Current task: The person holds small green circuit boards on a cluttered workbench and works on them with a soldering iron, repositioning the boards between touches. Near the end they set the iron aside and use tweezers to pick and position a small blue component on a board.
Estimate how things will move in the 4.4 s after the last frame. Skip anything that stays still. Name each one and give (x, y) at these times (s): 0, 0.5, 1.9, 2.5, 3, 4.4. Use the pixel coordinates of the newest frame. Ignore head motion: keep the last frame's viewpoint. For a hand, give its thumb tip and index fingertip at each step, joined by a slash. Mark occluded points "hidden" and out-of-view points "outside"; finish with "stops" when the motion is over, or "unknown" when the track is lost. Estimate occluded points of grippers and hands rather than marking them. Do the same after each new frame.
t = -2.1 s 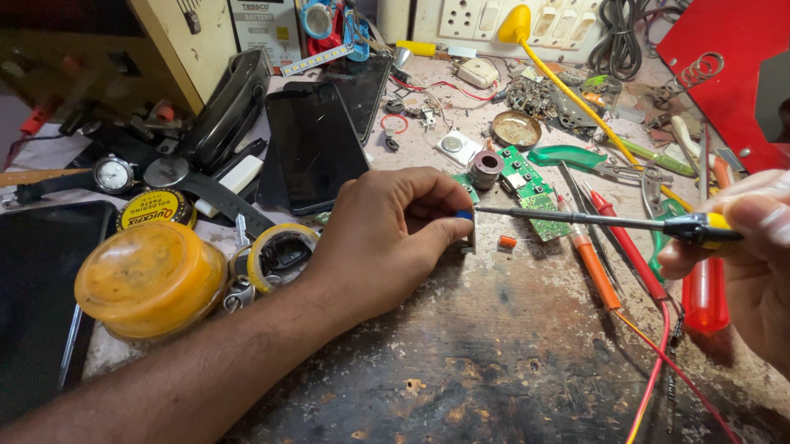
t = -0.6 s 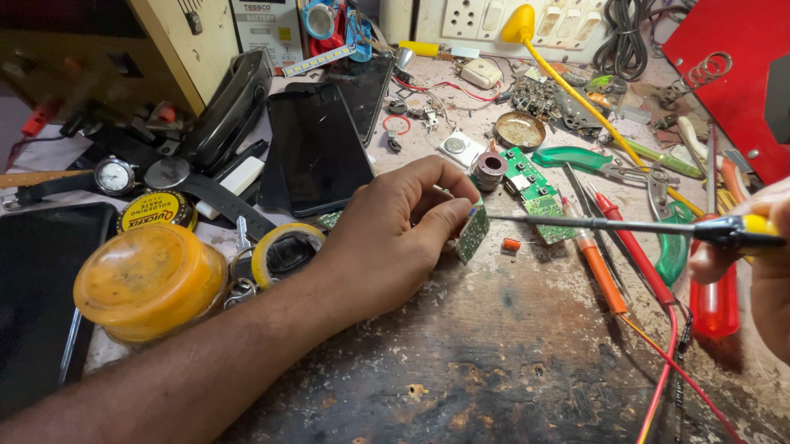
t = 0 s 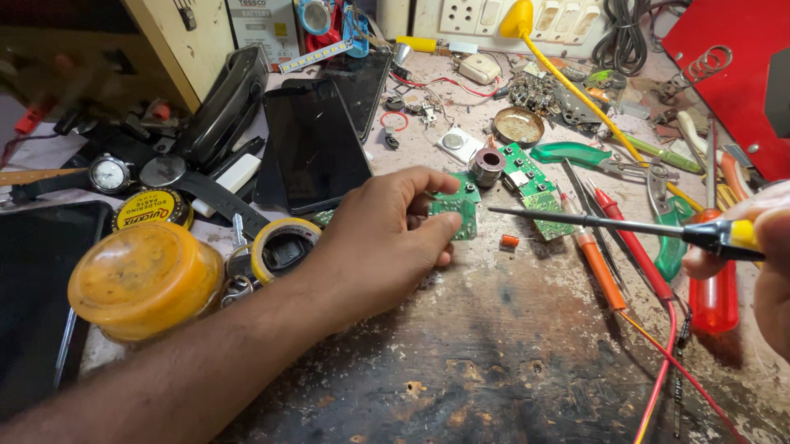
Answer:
yellow-handled soldering iron: (704, 234) (676, 255) (682, 285) (672, 284) (672, 274) (684, 242)
small green circuit board: (454, 215) (457, 239) stops
left hand: (459, 225)/(456, 195) (454, 238)/(457, 215) (446, 228)/(461, 216) stops
right hand: (755, 215)/(715, 246) (741, 239)/(701, 265) (746, 304)/(745, 276) (718, 303)/(724, 267) (689, 260)/(675, 240) (734, 232)/(695, 251)

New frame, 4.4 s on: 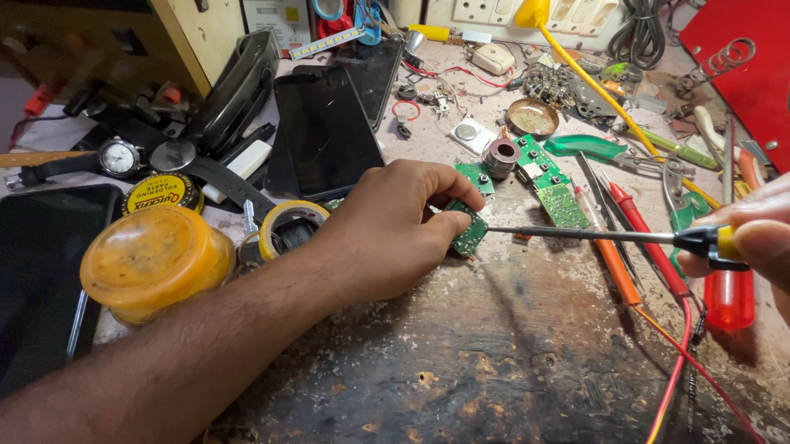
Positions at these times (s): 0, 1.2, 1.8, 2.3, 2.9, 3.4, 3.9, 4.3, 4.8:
yellow-handled soldering iron: (694, 241) (697, 271) (704, 245) (703, 268) (692, 259) (684, 268) (677, 270) (686, 268) (685, 272)
left hand: (462, 223)/(474, 210) (474, 252)/(475, 199) (477, 260)/(463, 208) (464, 261)/(465, 208) (476, 258)/(469, 211) (476, 258)/(462, 209) (475, 257)/(458, 210) (466, 255)/(456, 207) (468, 254)/(460, 205)
right hand: (747, 231)/(704, 250) (750, 288)/(704, 286) (755, 280)/(705, 284) (758, 293)/(703, 299) (756, 258)/(700, 280) (746, 256)/(693, 285) (740, 260)/(690, 271) (749, 260)/(706, 264) (752, 267)/(709, 264)

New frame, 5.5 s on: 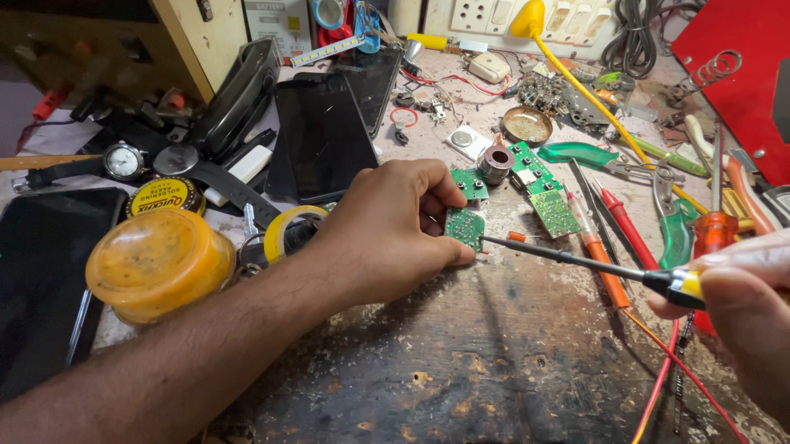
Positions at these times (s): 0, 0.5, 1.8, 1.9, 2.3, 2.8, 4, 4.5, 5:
yellow-handled soldering iron: (662, 282) (642, 272) (676, 269) (670, 266) (660, 247) (675, 248) (708, 232) (703, 227) (684, 229)
small green circuit board: (464, 229) (466, 227) (470, 227) (467, 225) (467, 225) (467, 225) (472, 224) (480, 226) (483, 231)
left hand: (472, 260)/(452, 215) (475, 252)/(450, 211) (472, 250)/(460, 212) (470, 247)/(460, 209) (463, 246)/(467, 204) (460, 241)/(471, 199) (468, 244)/(464, 202) (469, 243)/(478, 209) (466, 239)/(479, 223)
right hand: (718, 275)/(690, 293) (672, 308)/(700, 284) (713, 276)/(723, 267) (704, 276)/(727, 260) (705, 268)/(735, 235) (727, 257)/(744, 230) (730, 260)/(729, 231) (751, 224)/(719, 219) (746, 221)/(702, 221)

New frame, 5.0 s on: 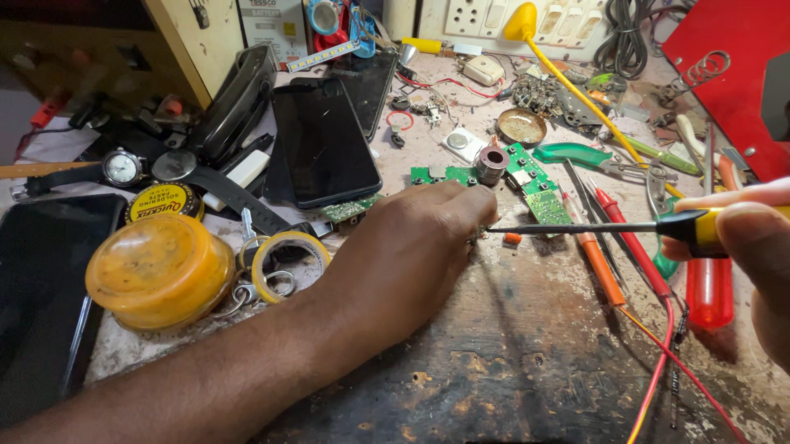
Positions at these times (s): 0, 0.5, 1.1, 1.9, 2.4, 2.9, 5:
yellow-handled soldering iron: (678, 227) (737, 211) (714, 213) (663, 247) (649, 252) (627, 302) hidden
small green circuit board: (479, 232) (478, 225) (468, 232) (462, 236) (460, 234) (463, 225) (465, 235)
left hand: (462, 240)/(475, 225) (483, 253)/(475, 204) (462, 253)/(459, 213) (473, 273)/(454, 209) (468, 265)/(448, 213) (467, 256)/(447, 206) (466, 269)/(451, 221)
right hand: (737, 219)/(695, 219) (772, 207)/(721, 219) (749, 200)/(719, 217) (742, 250)/(712, 244) (699, 248)/(671, 267) (662, 331)/(700, 291) unknown

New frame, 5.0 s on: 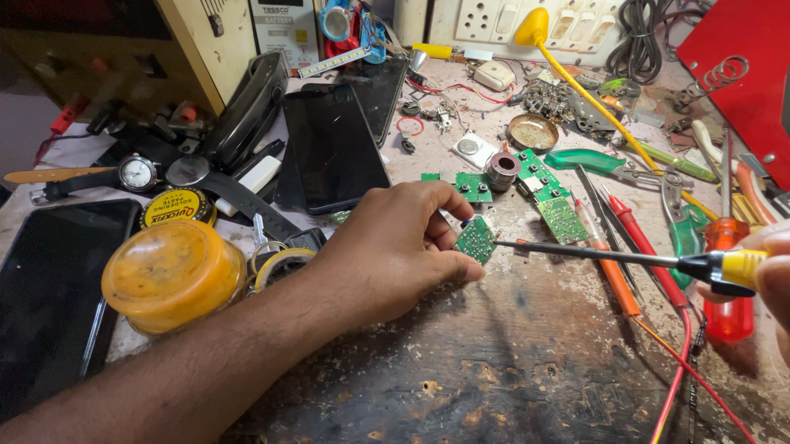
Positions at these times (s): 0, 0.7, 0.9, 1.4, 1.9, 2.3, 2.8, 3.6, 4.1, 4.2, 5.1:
yellow-handled soldering iron: hidden (675, 267) (672, 262) (672, 264) (661, 278) (653, 276) (659, 271) (655, 279) (647, 293) (647, 293) (683, 275)
small green circuit board: (475, 241) (474, 243) (472, 243) (472, 242) (466, 244) (460, 240) (460, 236) (466, 238) (465, 238) (464, 237) (474, 239)
left hand: (476, 276)/(461, 227) (474, 281)/(462, 224) (476, 278)/(461, 222) (475, 275)/(453, 233) (472, 283)/(465, 219) (470, 273)/(461, 214) (464, 267)/(446, 220) (466, 264)/(451, 228) (467, 263)/(447, 233) (467, 260)/(449, 230) (471, 266)/(470, 220)

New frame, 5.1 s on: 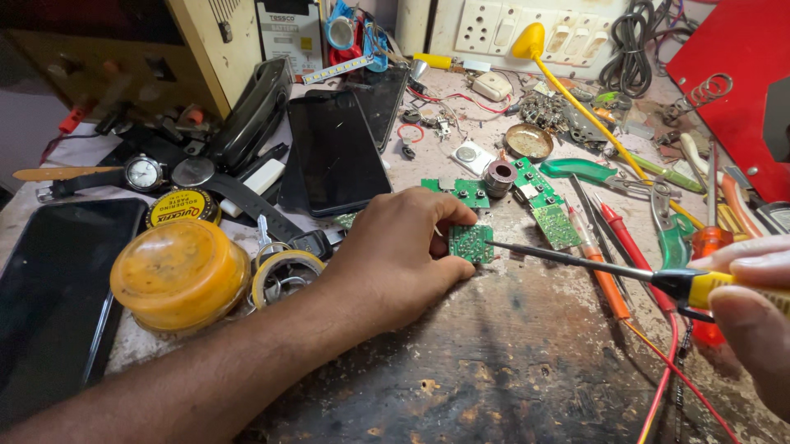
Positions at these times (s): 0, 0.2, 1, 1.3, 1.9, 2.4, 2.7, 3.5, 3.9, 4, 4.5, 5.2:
yellow-handled soldering iron: (671, 282) (663, 285) (648, 265) (639, 247) (682, 215) (714, 191) outside (750, 192) (716, 192) (709, 185) (660, 169) (732, 265)
left hand: (467, 271)/(467, 225) (470, 270)/(471, 223) (461, 271)/(463, 223) (455, 271)/(455, 224) (454, 276)/(455, 220) (566, 336)/(546, 147) outside unknown
right hand: (729, 295)/(736, 279) (721, 302)/(734, 284) (686, 278)/(708, 249) (670, 249)/(688, 235) (758, 215)/(746, 199) outside (755, 226)/(735, 218) (775, 222)/(748, 218) outside/(758, 197) outside/(765, 194) (780, 138)/(744, 163) outside

